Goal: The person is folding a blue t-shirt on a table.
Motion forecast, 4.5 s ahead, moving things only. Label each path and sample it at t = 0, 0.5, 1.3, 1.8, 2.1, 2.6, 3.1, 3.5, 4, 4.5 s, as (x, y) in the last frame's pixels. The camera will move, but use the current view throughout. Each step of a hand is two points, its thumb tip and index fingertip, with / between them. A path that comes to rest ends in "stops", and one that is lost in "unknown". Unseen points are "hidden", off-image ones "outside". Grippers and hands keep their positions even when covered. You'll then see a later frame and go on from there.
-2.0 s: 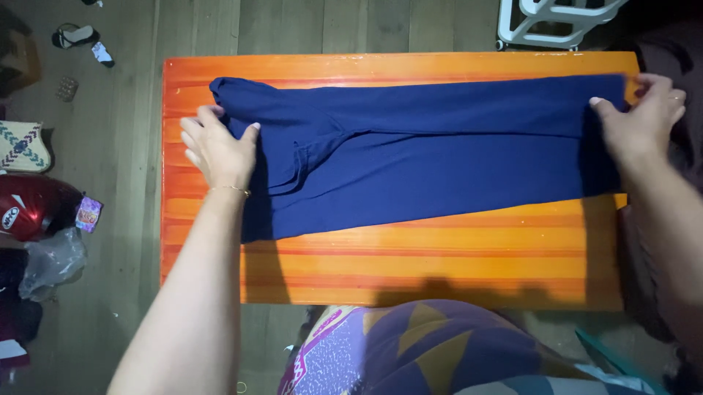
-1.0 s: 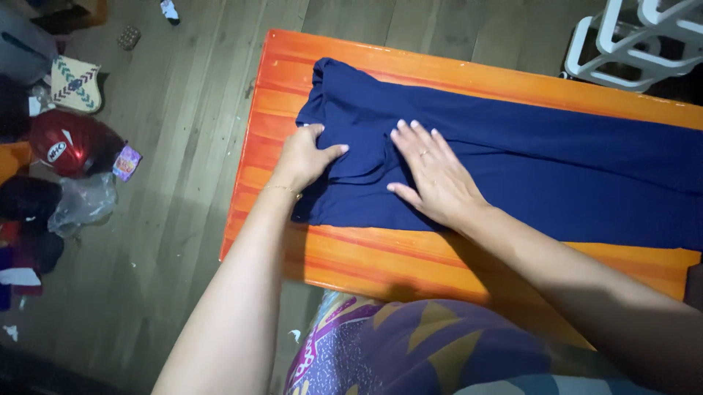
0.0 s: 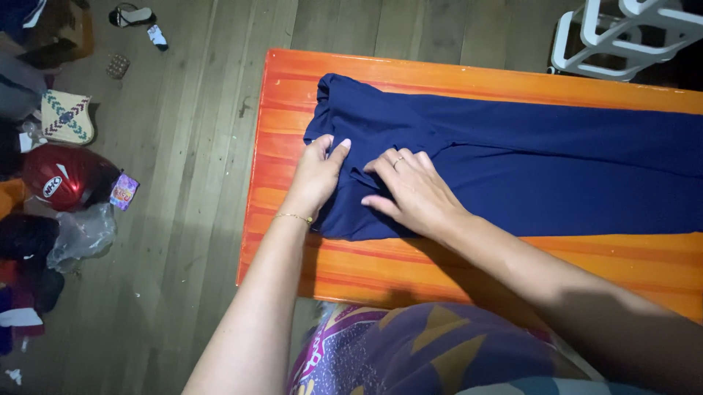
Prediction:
left hand: (349, 142)/(342, 153) (350, 157)/(330, 133) (359, 184)/(348, 167) (352, 151)/(343, 148) (356, 140)/(366, 129) (360, 148)/(361, 146) (370, 172)/(352, 154) (380, 171)/(374, 170) (333, 104)/(314, 93) (318, 93)/(325, 83)
right hand: (367, 203)/(370, 172) (381, 179)/(386, 173) (393, 183)/(388, 171) (397, 171)/(404, 162) (402, 174)/(412, 164) (426, 163)/(430, 151) (438, 166)/(441, 153) (377, 219)/(384, 151) (375, 215)/(360, 193) (373, 225)/(357, 205)

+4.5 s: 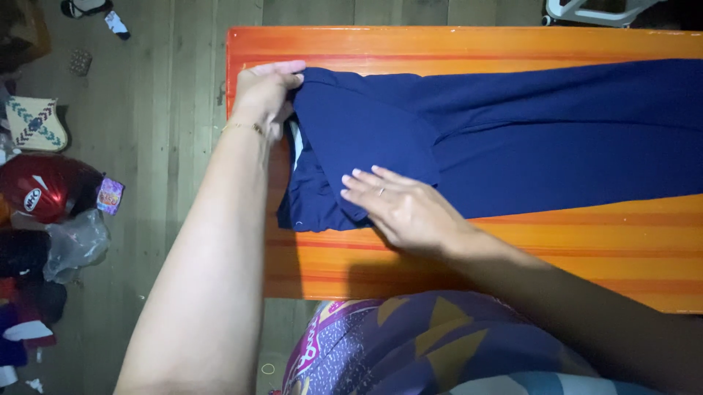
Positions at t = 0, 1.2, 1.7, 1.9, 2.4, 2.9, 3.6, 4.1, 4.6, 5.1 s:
blue t-shirt: (503, 143) (506, 137) (499, 135) (492, 142) (482, 148) (467, 145) (467, 146) (475, 147) stops
left hand: (298, 76)/(304, 63) (353, 78)/(333, 82) (355, 82)/(340, 73) (398, 111)/(384, 70) (440, 161)/(415, 89) (455, 112)/(462, 107) (452, 111)/(454, 112) (483, 127)/(470, 114) (477, 124)/(469, 79) (507, 135)/(489, 90)
right hand: (368, 211)/(349, 191) (428, 95)/(429, 92) (441, 82)/(438, 89) (473, 88)/(472, 85) (664, 107)/(680, 94) (668, 97)/(689, 86) (674, 94)/(677, 99) (700, 85)/(689, 109) (695, 60)/(683, 75) (690, 67)/outside

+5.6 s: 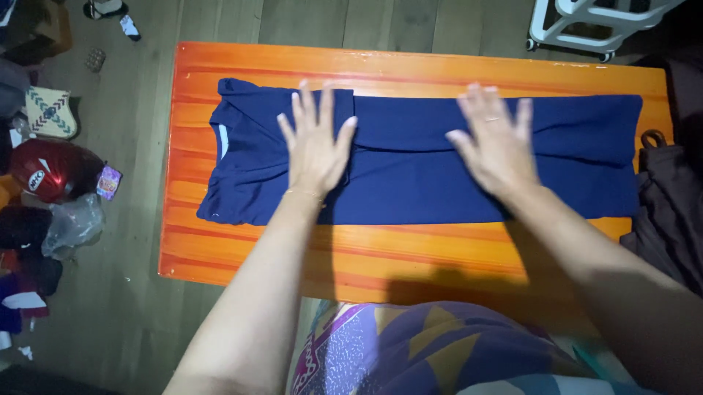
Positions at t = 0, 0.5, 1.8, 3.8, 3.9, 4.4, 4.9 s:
blue t-shirt: (423, 160) (416, 170) (433, 157) (438, 145) (437, 145) (435, 151) (427, 154)
left hand: (353, 121)/(328, 79) (281, 112)/(273, 96) (353, 129)/(327, 89) (222, 162)/(218, 166) (222, 161)/(216, 165) (323, 136)/(290, 96) (374, 125)/(343, 83)
right hand: (453, 134)/(469, 92) (582, 119)/(599, 109) (573, 132)/(613, 99) (665, 184)/(663, 189) (664, 184)/(661, 189) (632, 133)/(651, 128) (629, 123)/(638, 130)

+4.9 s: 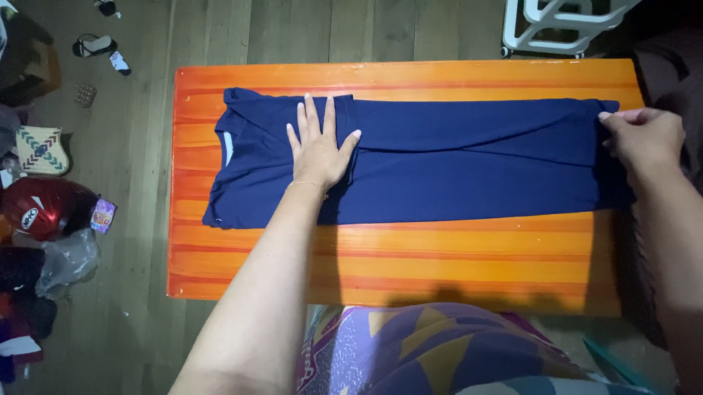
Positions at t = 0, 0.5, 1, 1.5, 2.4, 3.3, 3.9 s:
blue t-shirt: (415, 160) (413, 159) (421, 156) (421, 156) (414, 158) (412, 159) (348, 156)
left hand: (358, 134)/(326, 96) (366, 138)/(323, 95) (372, 138)/(325, 90) (371, 140)/(325, 94) (368, 139)/(322, 94) (344, 152)/(313, 117) (399, 123)/(393, 130)
right hand: (605, 118)/(614, 124) (616, 119)/(624, 116) (430, 131)/(449, 92) (546, 128)/(575, 98) (567, 135)/(611, 141) (609, 113)/(626, 114) (412, 148)/(412, 144)

